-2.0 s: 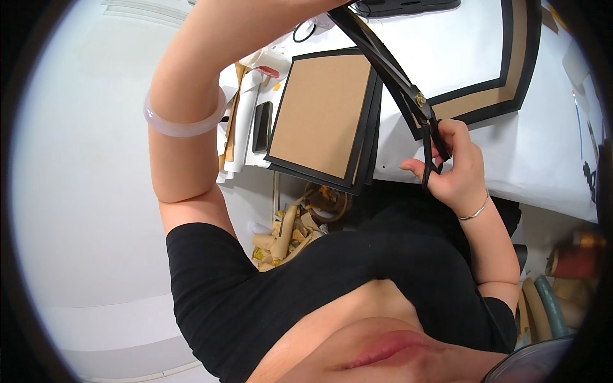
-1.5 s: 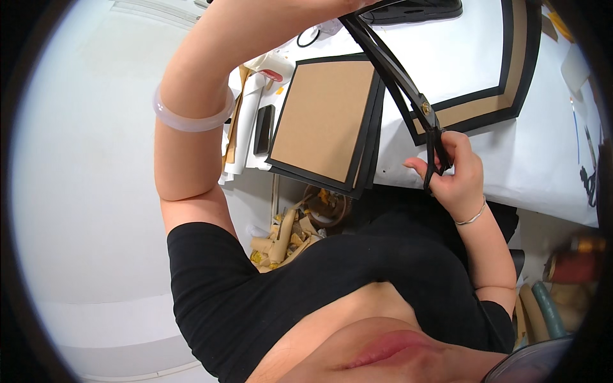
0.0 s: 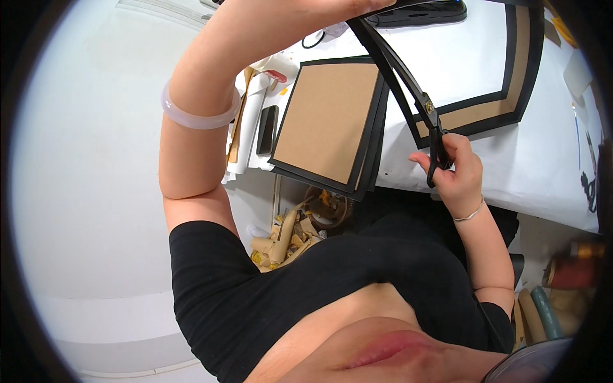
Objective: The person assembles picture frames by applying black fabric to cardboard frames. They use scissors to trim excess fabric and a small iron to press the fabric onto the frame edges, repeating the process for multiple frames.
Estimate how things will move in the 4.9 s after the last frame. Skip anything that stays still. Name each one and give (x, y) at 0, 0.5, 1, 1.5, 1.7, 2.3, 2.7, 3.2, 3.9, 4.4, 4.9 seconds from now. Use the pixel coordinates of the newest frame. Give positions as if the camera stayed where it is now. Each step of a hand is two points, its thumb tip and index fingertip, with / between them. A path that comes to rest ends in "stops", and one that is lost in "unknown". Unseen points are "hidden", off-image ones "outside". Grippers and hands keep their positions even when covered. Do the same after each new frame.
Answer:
black fabric-covered box frame: (450, 59) (451, 54) (459, 47) (481, 49) (493, 48) (461, 48) (355, 65) (366, 69) (389, 59) (365, 67) (336, 77)
large black scissors: (429, 110) (434, 110) (557, 153) (557, 121) (553, 123) stops
left hand: (389, 2)/outside outside (375, 11)/outside (387, 43)/(378, 5) (404, 57)/(395, 18) (362, 167)/(325, 112) (288, 194)/(323, 91) (300, 10)/outside (261, 125)/(393, 69) (320, 174)/(366, 136) (228, 112)/(270, 78)
right hand: (413, 158)/(442, 142) (422, 157)/(446, 145) (535, 182)/(550, 185) (550, 146)/(566, 147) (548, 153)/(562, 148) (518, 33)/(518, 41) (436, 60)/(432, 78) (540, 176)/(475, 163) (588, 263)/(563, 161) outside outside

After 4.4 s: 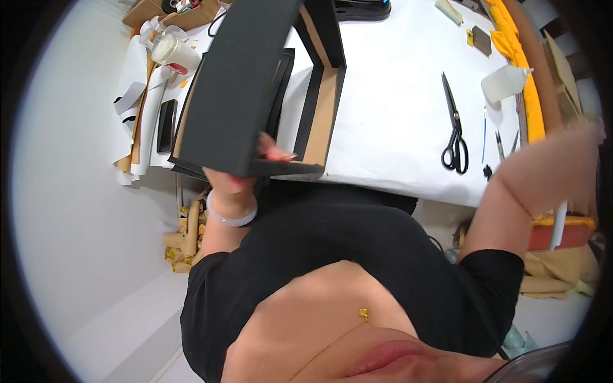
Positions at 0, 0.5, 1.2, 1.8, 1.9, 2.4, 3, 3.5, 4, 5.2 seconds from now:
black fabric-covered box frame: (263, 86) (235, 85) (238, 103) (234, 106) (231, 108) (230, 118) (233, 117) (225, 123) (224, 130) (246, 126)
black and copper iron: outside outside (385, 98) (357, 84) (337, 83) (327, 119) (309, 146) (324, 156) (306, 139) (355, 101)
left hand: (220, 196)/(260, 151) (131, 127)/(171, 88) (148, 123)/(175, 92) (151, 126)/(177, 98) (150, 126)/(175, 97) (148, 123)/(174, 97) (145, 128)/(172, 98) (144, 125)/(171, 91) (135, 137)/(169, 93) (156, 139)/(227, 132)
right hand: outside outside (398, 84)/(412, 64) (360, 67)/(379, 49) (338, 65)/(360, 48) (325, 93)/(351, 79) (311, 125)/(333, 108) (337, 149)/(356, 135) (312, 137)/(326, 117) (349, 77)/(366, 69)

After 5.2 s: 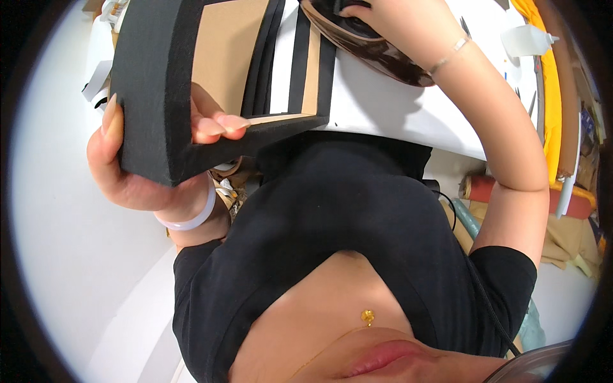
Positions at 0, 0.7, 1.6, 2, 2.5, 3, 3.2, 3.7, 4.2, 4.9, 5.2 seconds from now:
black fabric-covered box frame: (216, 72) (219, 70) (230, 67) (264, 58) (281, 76) (257, 72) (273, 66) (343, 71) (402, 67) (404, 21) outside
black and copper iron: (364, 36) (367, 70) (411, 85) (417, 95) (360, 77) (399, 111) (381, 103) (391, 95) (366, 93) (364, 30) (378, 49)
left hand: (91, 128)/(180, 87) (95, 123)/(131, 38) (82, 96)/(123, 48) (112, 75)/outside (123, 73)/(234, 7) (113, 77)/(184, 1) (112, 70)/outside (130, 42)/outside (240, 34)/(413, 77) (250, 1)/(374, 6) unknown
right hand: (357, 7)/outside (369, 33)/(390, 29) (417, 47)/(450, 48) (428, 79)/(456, 79) (361, 50)/(371, 47) (415, 96)/(436, 85) (394, 88)/(405, 76) (407, 82)/(410, 71) (377, 83)/(378, 70) (364, 13)/(376, 2) (377, 36)/(393, 24)

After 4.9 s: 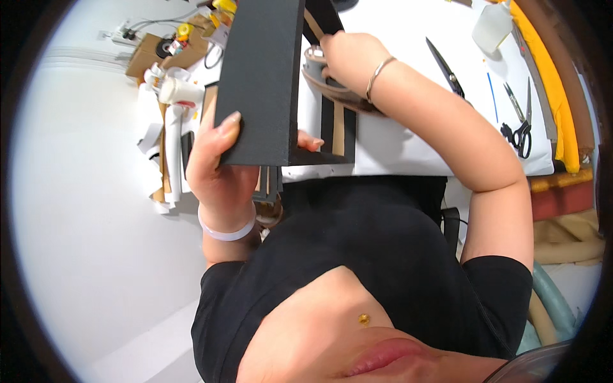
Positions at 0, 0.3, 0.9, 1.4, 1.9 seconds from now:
black fabric-covered box frame: (283, 86) (276, 68) (267, 73) (237, 102) (227, 102)
black and copper iron: (337, 84) (345, 97) outside outside outside
left hand: (203, 114)/(271, 85) (240, 17)/(287, 15) (244, 24)/(279, 15) (219, 111)/(236, 45) (181, 97)/(207, 43)
right hand: (332, 70)/(339, 57) (340, 87)/(351, 72) outside unknown

